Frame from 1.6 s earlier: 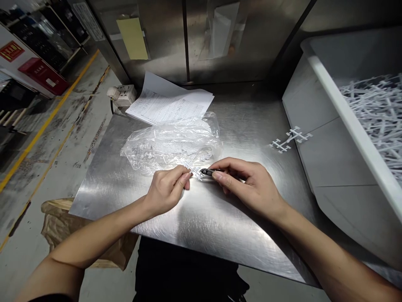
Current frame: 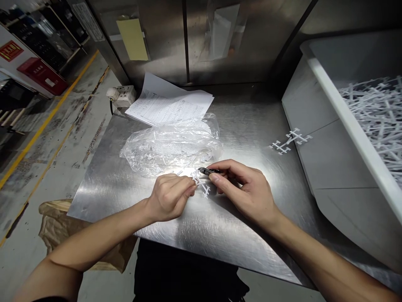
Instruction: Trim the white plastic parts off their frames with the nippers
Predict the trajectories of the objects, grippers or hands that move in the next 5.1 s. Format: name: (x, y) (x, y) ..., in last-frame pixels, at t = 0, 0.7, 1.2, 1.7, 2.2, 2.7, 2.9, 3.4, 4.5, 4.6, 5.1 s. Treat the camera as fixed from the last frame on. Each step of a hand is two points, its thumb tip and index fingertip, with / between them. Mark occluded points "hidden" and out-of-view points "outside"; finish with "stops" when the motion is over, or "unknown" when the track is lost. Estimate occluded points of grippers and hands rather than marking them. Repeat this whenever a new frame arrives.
small metal nippers: (206, 171) (203, 176) (203, 174) (203, 177) (203, 180) (202, 181) (202, 181) (203, 175) (211, 170) (208, 172) (206, 174)
white plastic frame with parts: (201, 183) (203, 186) (203, 185) (203, 185) (203, 186) (203, 187) (203, 187) (204, 184) (193, 174) stops
left hand: (192, 186)/(193, 195) (197, 189)/(193, 198) (198, 188)/(195, 195) (198, 187)/(194, 194) (197, 187)/(196, 193) (196, 188)/(196, 193) (196, 188)/(196, 193) (200, 189)/(200, 188) (187, 176)/(190, 184) stops
right hand: (209, 173)/(207, 171) (207, 176)/(203, 175) (207, 174)/(205, 180) (208, 177)/(205, 176) (206, 181)/(204, 179) (206, 182)/(203, 180) (205, 183)/(202, 180) (206, 175)/(206, 180) (215, 170)/(212, 169) (213, 172)/(210, 171) (210, 175)/(207, 173)

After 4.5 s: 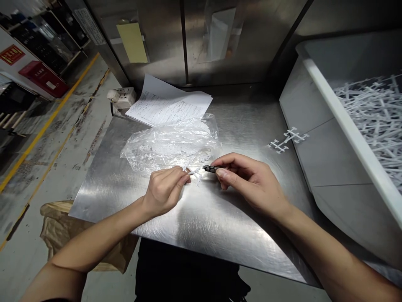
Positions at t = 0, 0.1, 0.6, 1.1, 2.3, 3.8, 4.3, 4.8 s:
small metal nippers: (210, 169) (208, 171) (205, 173) (205, 174) (203, 175) (207, 171) (199, 174) (200, 167)
white plastic frame with parts: (193, 173) (193, 173) (193, 173) (195, 175) (195, 173) (75, 178) hidden hidden
left hand: (187, 175)/(190, 183) (187, 175)/(190, 182) (187, 176)/(191, 184) (188, 177)/(190, 185) (188, 174)/(191, 178) (64, 183)/(91, 189) unknown
right hand: (214, 169)/(211, 168) (212, 171)/(209, 170) (210, 174)/(206, 172) (208, 173)/(207, 176) (205, 173)/(207, 180) (209, 174)/(211, 173) (203, 175)/(203, 175) (200, 169)/(202, 170)

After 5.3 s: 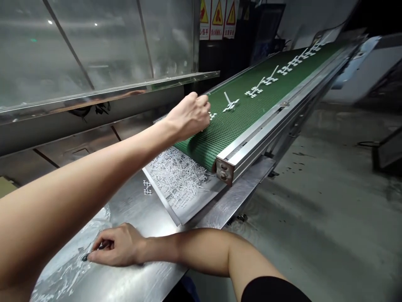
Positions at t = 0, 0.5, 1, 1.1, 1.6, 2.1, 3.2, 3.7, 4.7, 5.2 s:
small metal nippers: (87, 256) (92, 246) (98, 231) (98, 233) (99, 244) (95, 251) (96, 251) (94, 258) (95, 255) (97, 244)
white plastic frame with parts: (210, 117) (114, 182) (94, 254) (97, 255) (99, 260) (103, 264) (105, 261) (105, 264) (106, 262) (99, 259)
left hand: (204, 122)/(200, 122) (103, 194)/(107, 192) (80, 266)/(86, 267) (83, 266)/(88, 267) (89, 267)/(91, 276) (91, 271)/(94, 277) (95, 267)/(97, 273) (95, 268)/(97, 275) (97, 269)/(98, 277) (88, 268)/(95, 268)
right hand: (85, 263)/(93, 253) (94, 246)/(99, 243) (97, 231)/(102, 231) (97, 233)/(102, 232) (102, 242)/(100, 242) (99, 249)/(95, 249) (99, 249)/(97, 251) (97, 256)/(96, 256) (96, 253)/(100, 258) (97, 243)/(100, 244)

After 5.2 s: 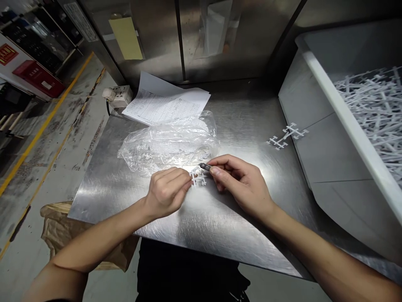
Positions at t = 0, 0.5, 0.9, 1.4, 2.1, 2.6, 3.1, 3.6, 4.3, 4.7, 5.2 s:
small metal nippers: (206, 167) (204, 171) (204, 171) (203, 170) (202, 177) (202, 179) (200, 177) (208, 165) (203, 174) stops
white plastic frame with parts: (198, 177) (188, 170) (188, 170) (190, 171) (190, 171) (190, 171) (193, 175) (195, 176) (201, 184) stops
left hand: (191, 180)/(195, 184) (184, 172)/(188, 179) (184, 173)/(189, 180) (185, 174)/(188, 183) (185, 173)/(185, 183) (185, 174)/(184, 184) (187, 176)/(189, 180) (190, 180)/(190, 188) (194, 187)/(196, 193) (195, 188)/(197, 193) (196, 187)/(193, 195)
right hand: (209, 168)/(206, 168) (209, 171)/(205, 168) (208, 172)/(204, 168) (207, 170)/(203, 170) (205, 178)/(200, 174) (206, 179)/(201, 176) (204, 176)/(201, 178) (212, 166)/(208, 165) (207, 175)/(203, 170) (207, 176)/(202, 172) (205, 173)/(203, 173)

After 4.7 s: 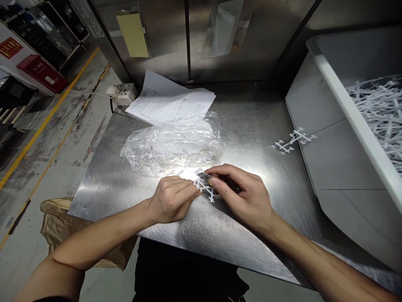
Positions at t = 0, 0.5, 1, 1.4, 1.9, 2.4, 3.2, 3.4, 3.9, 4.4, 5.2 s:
small metal nippers: (205, 176) (205, 174) (204, 182) (204, 182) (204, 179) (209, 167) (210, 173) (211, 174) (208, 173) (211, 172) (206, 180)
white plastic frame with parts: (205, 187) (205, 185) (206, 189) (206, 188) (207, 187) (200, 175) (193, 174) (195, 176) (195, 174) stops
left hand: (198, 190)/(200, 195) (200, 189)/(195, 197) (199, 188)/(197, 195) (199, 189)/(195, 198) (200, 189)/(196, 196) (193, 181)/(200, 180) (190, 176)/(196, 182) (191, 177)/(196, 184) (192, 174)/(191, 186) (190, 171)/(184, 185) (189, 173)/(185, 186)
right hand: (211, 178)/(206, 175) (209, 175)/(206, 175) (209, 184)/(204, 179) (209, 183)/(204, 179) (209, 179)/(206, 181) (213, 170)/(208, 165) (214, 176)/(210, 171) (213, 177)/(209, 173) (210, 175)/(207, 174) (213, 175)/(211, 171) (208, 183)/(206, 177)

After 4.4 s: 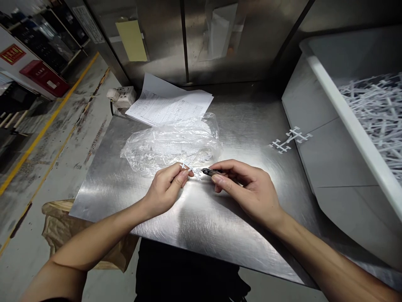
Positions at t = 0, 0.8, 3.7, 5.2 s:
small metal nippers: (209, 171) (204, 179) (212, 156) (235, 143)
right hand: (211, 174)/(209, 171) (206, 182)/(204, 177) (212, 165)/(209, 152) (236, 152)/(231, 147)

